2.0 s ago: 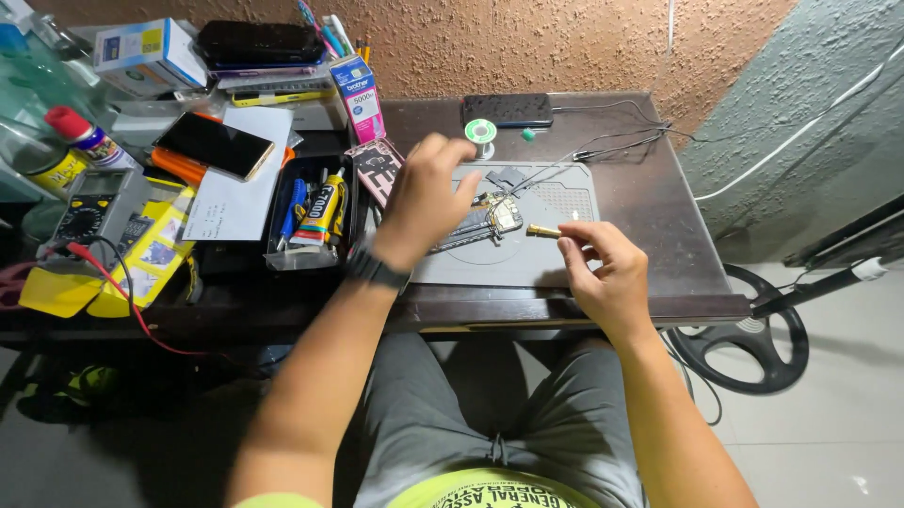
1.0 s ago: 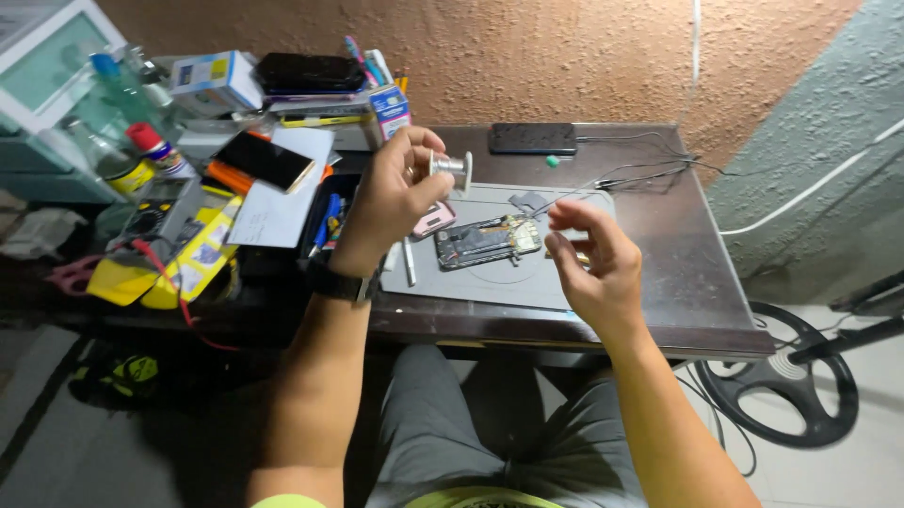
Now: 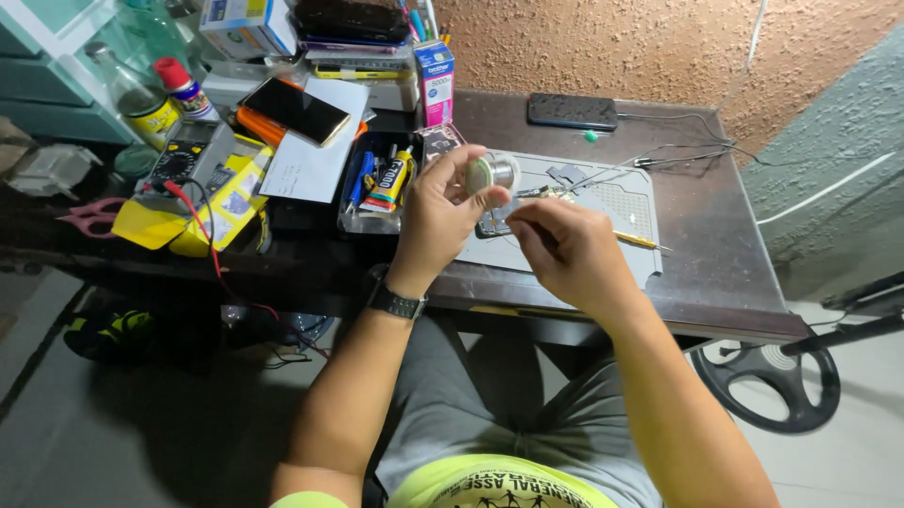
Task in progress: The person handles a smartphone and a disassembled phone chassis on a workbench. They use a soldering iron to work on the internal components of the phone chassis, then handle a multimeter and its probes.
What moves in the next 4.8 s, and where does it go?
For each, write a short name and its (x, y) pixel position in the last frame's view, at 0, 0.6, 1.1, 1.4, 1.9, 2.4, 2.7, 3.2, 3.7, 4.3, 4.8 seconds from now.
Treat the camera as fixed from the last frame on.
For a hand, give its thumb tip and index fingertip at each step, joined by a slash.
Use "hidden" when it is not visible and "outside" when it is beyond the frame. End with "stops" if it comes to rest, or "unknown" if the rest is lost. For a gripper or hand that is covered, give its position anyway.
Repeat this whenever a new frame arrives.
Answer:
solder wire spool with green label: (493, 174) (531, 187) (576, 190) (585, 174) (519, 104) hidden hidden hidden (471, 99) stops
gold precision screwdriver: (630, 240) (630, 240) (630, 240) (630, 240) (630, 240) (621, 223) (619, 223) (622, 227) stops
left hand: (509, 193)/(481, 152) (542, 203)/(516, 169) (553, 176)/(570, 158) (589, 195)/(565, 156) (534, 131)/(511, 95) (493, 112)/(492, 92) (475, 104)/(473, 90) (487, 102)/(490, 80) (523, 204)/(525, 187) (504, 221)/(507, 212) (510, 225)/(512, 218)
right hand: (518, 222)/(508, 224) (555, 235)/(547, 238) (598, 193)/(603, 145) (593, 192)/(612, 128) (632, 209)/(630, 183) (608, 222)/(602, 204) (603, 228)/(595, 212) (602, 229)/(593, 218) (622, 227)/(615, 213) (665, 235)/(652, 225) (639, 240)/(638, 234)

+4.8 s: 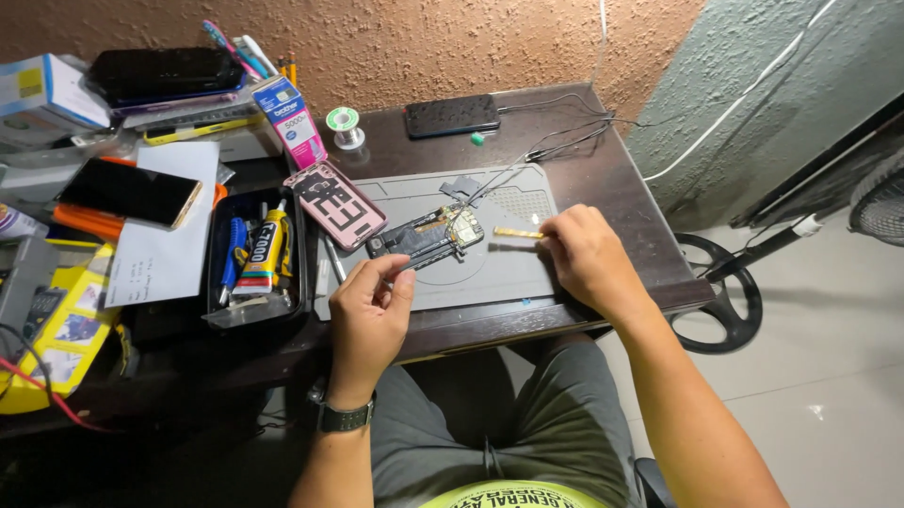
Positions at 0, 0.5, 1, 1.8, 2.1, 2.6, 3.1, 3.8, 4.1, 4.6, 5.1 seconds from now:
gold precision screwdriver: (531, 234) (504, 255) (489, 254) stops
small black phone shield plate: (460, 188) (460, 188) (460, 188) (462, 185) (462, 184) (456, 176) (444, 158) (477, 152) (487, 145) (503, 162) (490, 145)
thin black lead wires: (497, 178) (497, 178) (497, 178) (491, 174) (495, 171) (494, 175) (476, 197) (493, 200) stops
left hand: (406, 272)/(406, 263) (420, 280)/(416, 270) (435, 277)/(436, 269) (445, 195)/(440, 180) (445, 196)/(442, 183) (439, 189)/(435, 182) (430, 170)/(428, 167) (459, 165)/(459, 161) (475, 168)/(473, 160) (482, 170)/(494, 165) (473, 157)/(475, 157)
right hand: (547, 240)/(545, 236) (518, 261)/(504, 254) (516, 219)/(512, 212) (511, 158)/(511, 154) (527, 147)/(520, 142) (521, 155)/(518, 150) (484, 170)/(480, 168) (510, 156)/(504, 152) (497, 162)/(501, 135) (522, 170)/(521, 160) (510, 165)/(510, 145)

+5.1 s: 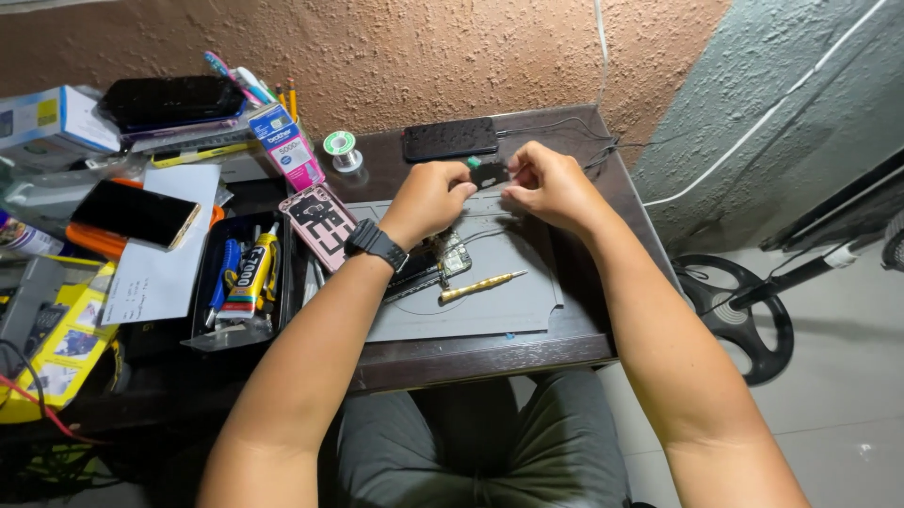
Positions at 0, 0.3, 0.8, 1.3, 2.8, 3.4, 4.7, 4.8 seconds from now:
small black phone shield plate: (489, 174) (440, 176) (437, 182) (435, 183) (420, 170) (426, 173) (393, 148) (393, 148)
thin black lead wires: (487, 234) (487, 234) (475, 237) (483, 230) (459, 223) (462, 218) (451, 244) (451, 244)
left hand: (471, 186)/(473, 185) (429, 192)/(429, 187) (424, 201)/(426, 195) (422, 200)/(423, 194) (409, 188)/(409, 184) (415, 191)/(415, 186) (380, 168)/(384, 166) (384, 170)/(384, 168)
right hand: (509, 194)/(510, 173) (500, 216)/(495, 209) (488, 217)/(498, 218) (505, 203)/(508, 196) (469, 213)/(474, 207) (472, 206)/(482, 199) (449, 225)/(455, 223) (444, 223)/(454, 222)

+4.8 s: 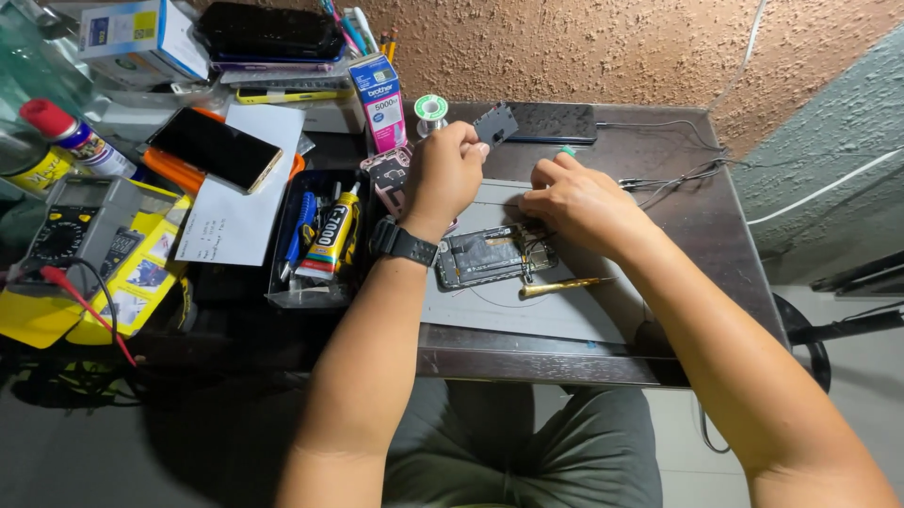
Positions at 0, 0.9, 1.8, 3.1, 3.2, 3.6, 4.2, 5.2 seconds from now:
small black phone shield plate: (494, 124) (497, 138) (535, 167) (533, 164) (533, 164) (533, 167) (535, 167) (548, 177)
thin black lead wires: (537, 237) (538, 233) (589, 223) (599, 221) (593, 223) (587, 228) (611, 217) (591, 243)
left hand: (480, 146)/(478, 144) (482, 158)/(481, 155) (519, 185)/(516, 182) (515, 178)/(514, 175) (515, 179)/(513, 175) (516, 181)/(515, 178) (518, 181)/(516, 178) (523, 176)/(535, 178)
right hand: (529, 213)/(540, 214) (522, 207)/(527, 212) (596, 202)/(594, 190) (633, 187)/(617, 196) (628, 198)/(613, 203) (619, 206)/(620, 214) (629, 186)/(639, 187) (554, 198)/(551, 153)

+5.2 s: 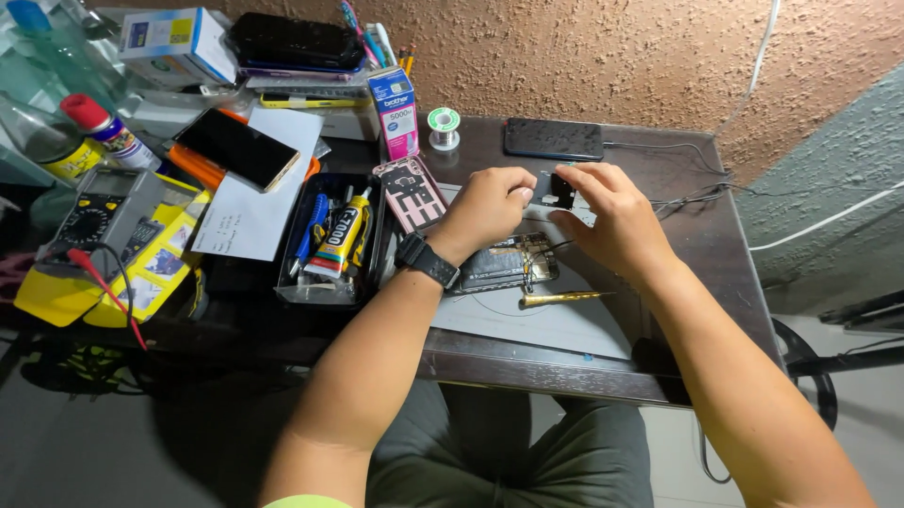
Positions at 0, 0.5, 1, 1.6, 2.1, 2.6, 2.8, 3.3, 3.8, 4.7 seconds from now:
small black phone shield plate: (554, 190) (558, 196) (576, 190) (585, 191) (594, 190) (671, 263) (697, 285) (670, 283) (649, 281) hidden
black cable bundle with plugs: (692, 199) (692, 199) (692, 199) (692, 199) (692, 199) (692, 199) (692, 199) (692, 199) (692, 199) (676, 211)
left hand: (529, 189)/(541, 190) (528, 183)/(538, 182) (515, 172)/(507, 179) (445, 216)/(453, 218) (485, 286)/(490, 247) (498, 292)/(508, 241) (501, 292)/(512, 237) (500, 294)/(519, 230) (519, 283)/(546, 229) (596, 258)/(606, 229)
right hand: (558, 211)/(557, 167) (552, 218)/(556, 175) (568, 208)/(575, 166) (583, 210)/(587, 170) (587, 206)/(595, 168) (669, 285)/(651, 248) (710, 297)/(682, 250) (646, 281)/(641, 270) (634, 284)/(648, 271) (690, 186)/(678, 177)

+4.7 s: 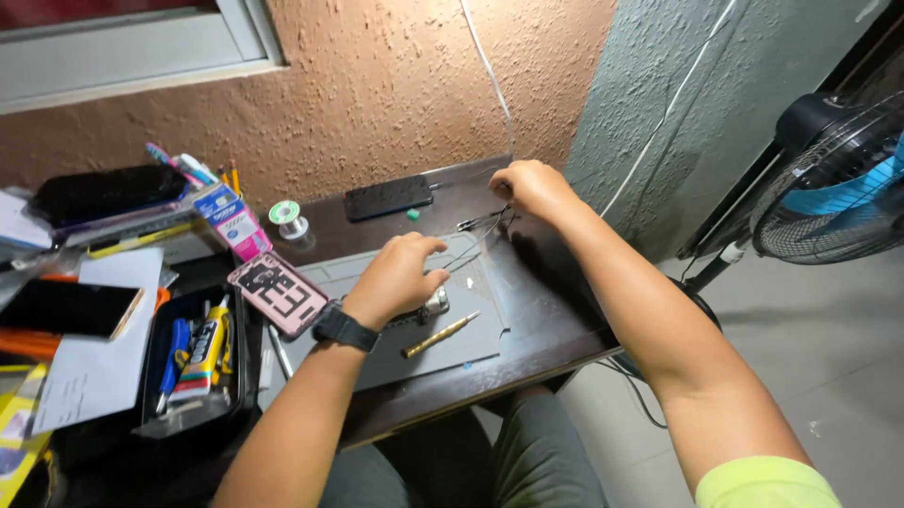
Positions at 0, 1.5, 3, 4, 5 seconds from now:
thin black lead wires: (466, 257) (498, 222) (506, 217) stops
black cable bundle with plugs: (494, 214) (491, 164) (488, 170) (499, 191) (460, 145)
left hand: (443, 273)/(444, 248) (487, 233)/(492, 236) (507, 218)/(503, 216) (490, 210)/(489, 201) (414, 193)/(413, 189)
right hand: (501, 193)/(492, 189) (498, 147)/(484, 142) (525, 149)/(512, 148) (508, 189)/(506, 184) (482, 141)/(473, 142)

